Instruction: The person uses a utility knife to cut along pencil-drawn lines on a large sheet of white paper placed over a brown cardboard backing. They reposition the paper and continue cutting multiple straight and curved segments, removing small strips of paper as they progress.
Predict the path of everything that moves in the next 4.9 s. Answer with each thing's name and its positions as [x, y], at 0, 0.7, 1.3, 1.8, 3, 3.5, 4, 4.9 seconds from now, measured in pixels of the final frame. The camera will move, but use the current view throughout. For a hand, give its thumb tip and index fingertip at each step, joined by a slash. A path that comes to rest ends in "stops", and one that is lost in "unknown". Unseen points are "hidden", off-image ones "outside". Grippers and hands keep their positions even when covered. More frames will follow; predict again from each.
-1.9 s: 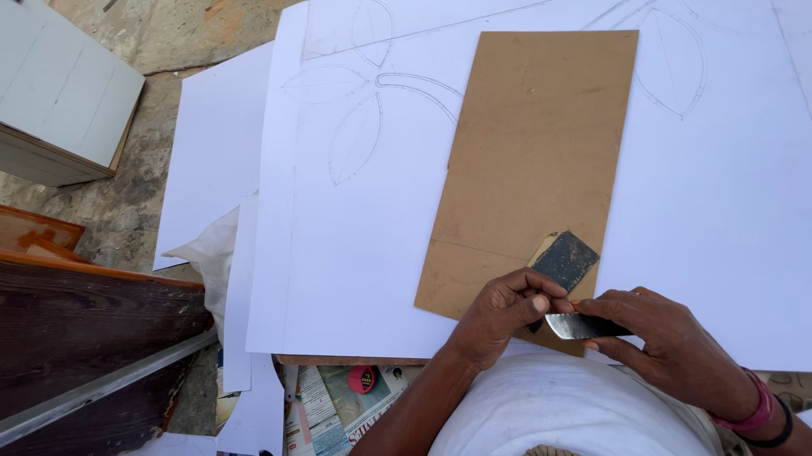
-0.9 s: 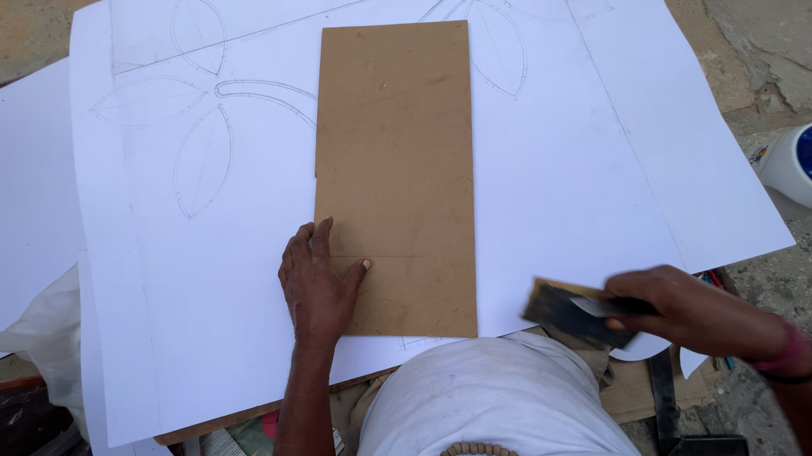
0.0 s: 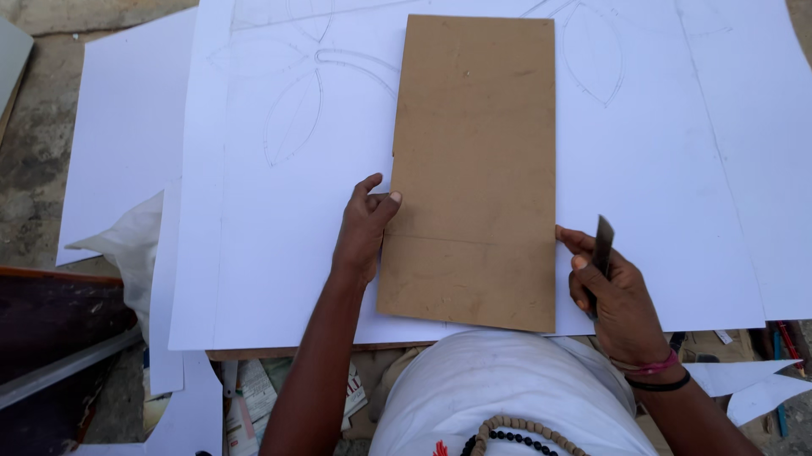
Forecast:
flat steel cutting knife: [600, 260] [693, 204] hidden hidden hidden hidden hidden [576, 260]
brown rectangular cardboard: [472, 171] [563, 119] [755, 193] outside outside outside [727, 257] [436, 242]
large white paper with plant drawing: [469, 146] [469, 146] [469, 146] [469, 146] [480, 157] [421, 126] [392, 100] [441, 80]
left hand: [398, 194]/[382, 181] [453, 169]/[471, 143] [449, 221]/[444, 190] [498, 292]/[498, 261] [572, 338]/[587, 282] [503, 226]/[507, 219] [529, 96]/[534, 98] [675, 77]/[666, 82]
right hand: [571, 257]/[558, 237] [668, 214]/[657, 185] outside outside outside outside [778, 229]/[779, 225] [561, 266]/[551, 264]

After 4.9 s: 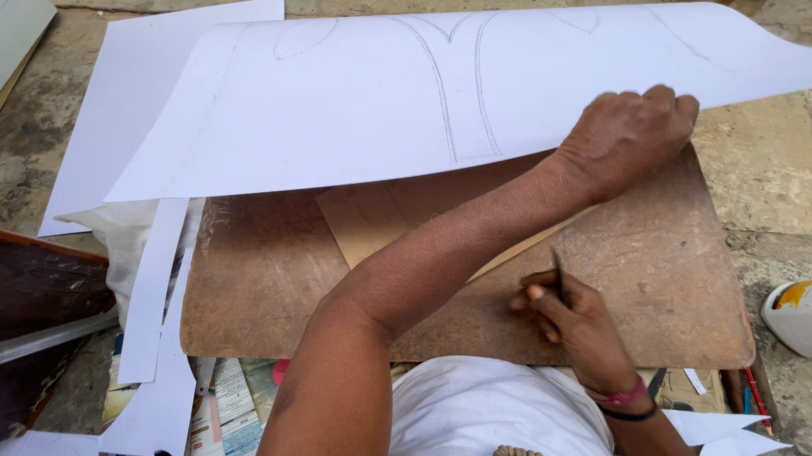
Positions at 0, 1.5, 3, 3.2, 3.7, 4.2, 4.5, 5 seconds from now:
flat steel cutting knife: [560, 281] [688, 152] [621, 156] [628, 175] [669, 254] [604, 274] [564, 276] [562, 263]
brown rectangular cardboard: [406, 218] [406, 218] [500, 227] [506, 240] [524, 298] [505, 301] stops
large white paper with plant drawing: [444, 89] [455, 104] [427, 106] [433, 140] [448, 193] [448, 193] [444, 204] [437, 210]
left hand: [673, 106]/[664, 109] [215, 162]/[191, 161] [410, 250]/[388, 212] [410, 263]/[386, 222] [422, 317]/[392, 258] [435, 318]/[411, 268] [416, 279]/[413, 262] [429, 276]/[429, 236]
right hand: [544, 286]/[534, 283] [646, 154]/[667, 141] [592, 149]/[624, 144] [605, 179]/[631, 173] [634, 259]/[660, 247] [602, 272]/[595, 250] [545, 281]/[545, 278] [536, 264]/[544, 269]

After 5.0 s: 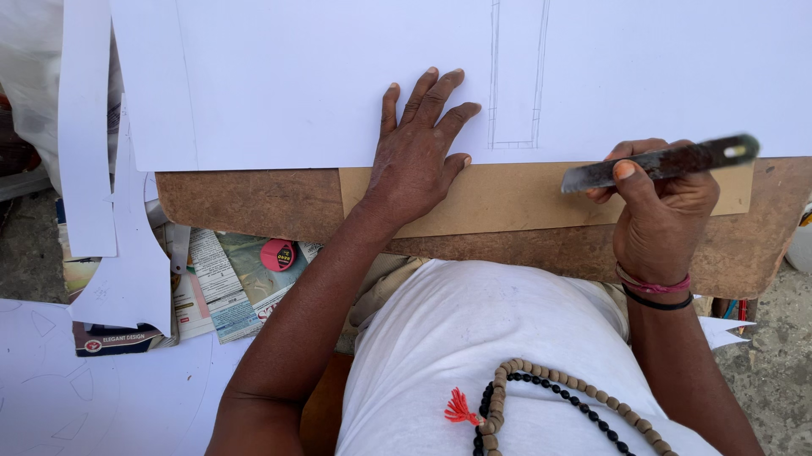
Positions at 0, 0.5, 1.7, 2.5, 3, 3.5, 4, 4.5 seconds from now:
flat steel cutting knife: [660, 163] [624, 199] [591, 130] [574, 136] [585, 134] [584, 135] [573, 133] [582, 113]
left hand: [466, 161]/[475, 109] [483, 156]/[470, 99] [480, 160]/[474, 103] [481, 164]/[475, 107] stops
right hand: [624, 160]/[630, 168] [578, 198]/[588, 183] [550, 130]/[547, 131] [541, 140]/[534, 155] [540, 135]/[536, 139] [538, 135]/[536, 137] [535, 138]/[528, 147] [534, 119]/[531, 120]

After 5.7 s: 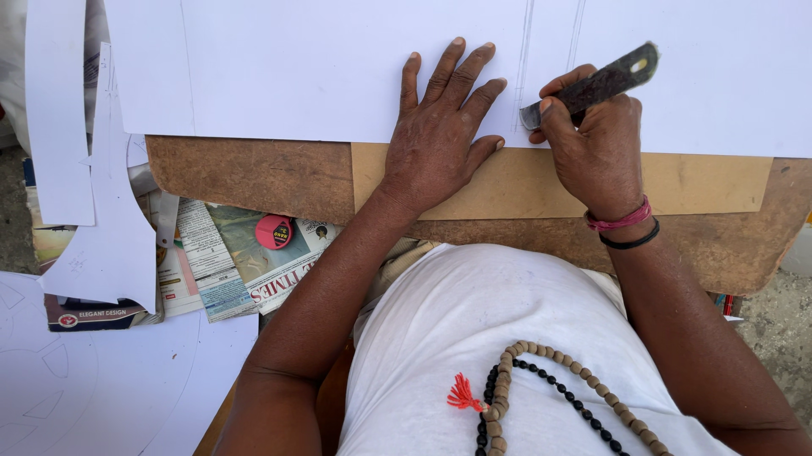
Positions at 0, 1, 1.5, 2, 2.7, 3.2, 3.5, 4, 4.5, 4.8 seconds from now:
flat steel cutting knife: [589, 89] [591, 110] [566, 110] [571, 101] [611, 66] [596, 71] [590, 77] [584, 105] [573, 92] [548, 94]
right hand: [548, 97]/[541, 102] [548, 124]/[541, 113] [538, 125]/[529, 114] [552, 126]/[538, 111] [560, 81]/[553, 90] [554, 84]/[544, 90] [547, 88]/[538, 93] [542, 114]/[533, 120] [531, 117]/[529, 117] [530, 124]/[521, 114]

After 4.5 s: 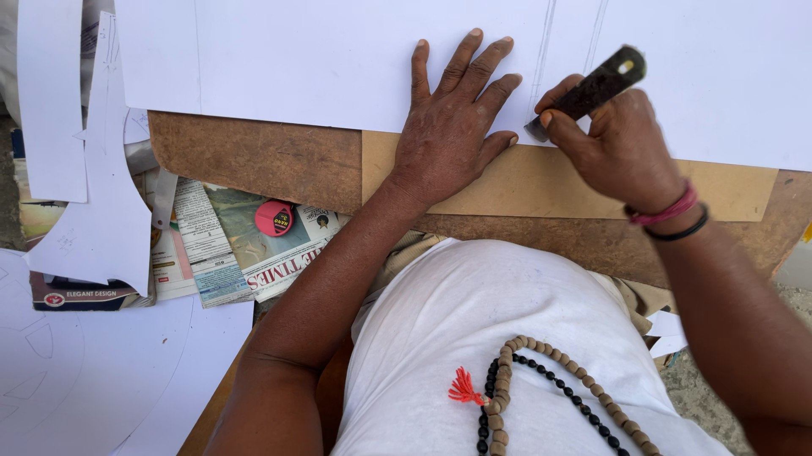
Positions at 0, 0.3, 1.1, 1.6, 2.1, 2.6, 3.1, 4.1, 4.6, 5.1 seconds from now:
flat steel cutting knife: [586, 94] [561, 94] [579, 109] [568, 182] [638, 101] [596, 84] [568, 74] [682, 148] [754, 192] [782, 147]
large white paper with plant drawing: [501, 62] [501, 62] [501, 62] [501, 62] [501, 62] [501, 62] [501, 62] [501, 62] [510, 51] [479, 16]
left hand: [513, 141]/[512, 79] [516, 140]/[513, 78] [514, 140]/[515, 78] [511, 143]/[512, 81] [510, 144]/[512, 83] [516, 143]/[516, 82] [514, 143]/[515, 83] [506, 143]/[509, 88] [511, 146]/[520, 91] [525, 160]/[541, 118]
right hand: [543, 116]/[540, 116] [541, 124]/[533, 112] [560, 133]/[548, 118] [559, 157]/[546, 136] [581, 102]/[582, 95] [553, 97]/[551, 89] [551, 97]/[544, 84] [631, 135]/[619, 140] [725, 166]/[718, 168] [763, 106]/[750, 111]

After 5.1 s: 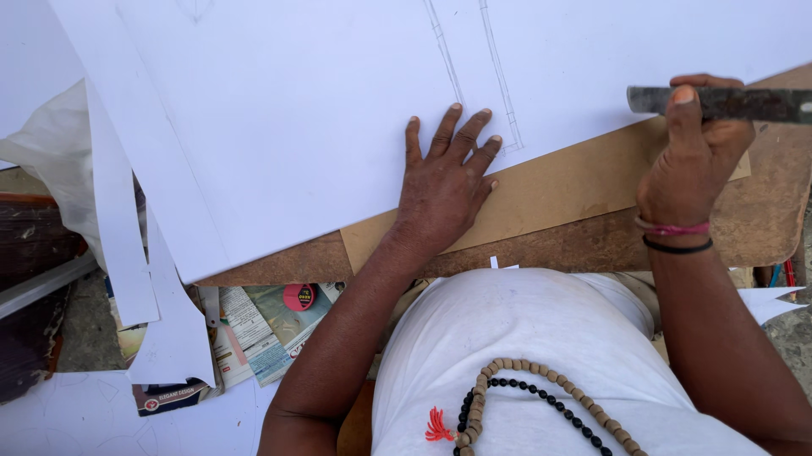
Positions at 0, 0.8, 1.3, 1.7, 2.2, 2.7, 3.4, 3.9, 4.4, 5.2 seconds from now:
flat steel cutting knife: [721, 104] [606, 68] [598, 70] [593, 75] [612, 68] [588, 70] [557, 53] [574, 65] [577, 69] [631, 91]
large white paper with plant drawing: [412, 76] [320, 101] stops
left hand: [491, 184]/[492, 142] [488, 133]/[475, 88] [492, 132]/[480, 88] [492, 134]/[482, 90] [492, 135]/[482, 90] [498, 138]/[483, 90] stops
right hand: [680, 73]/[675, 79] [561, 75]/[555, 77] [553, 76]/[548, 76] [552, 84]/[543, 84] [556, 77]/[559, 78] [534, 84]/[541, 83] [522, 81]/[526, 78] [538, 93]/[543, 90] [546, 97]/[572, 113] [585, 101]/[583, 96]

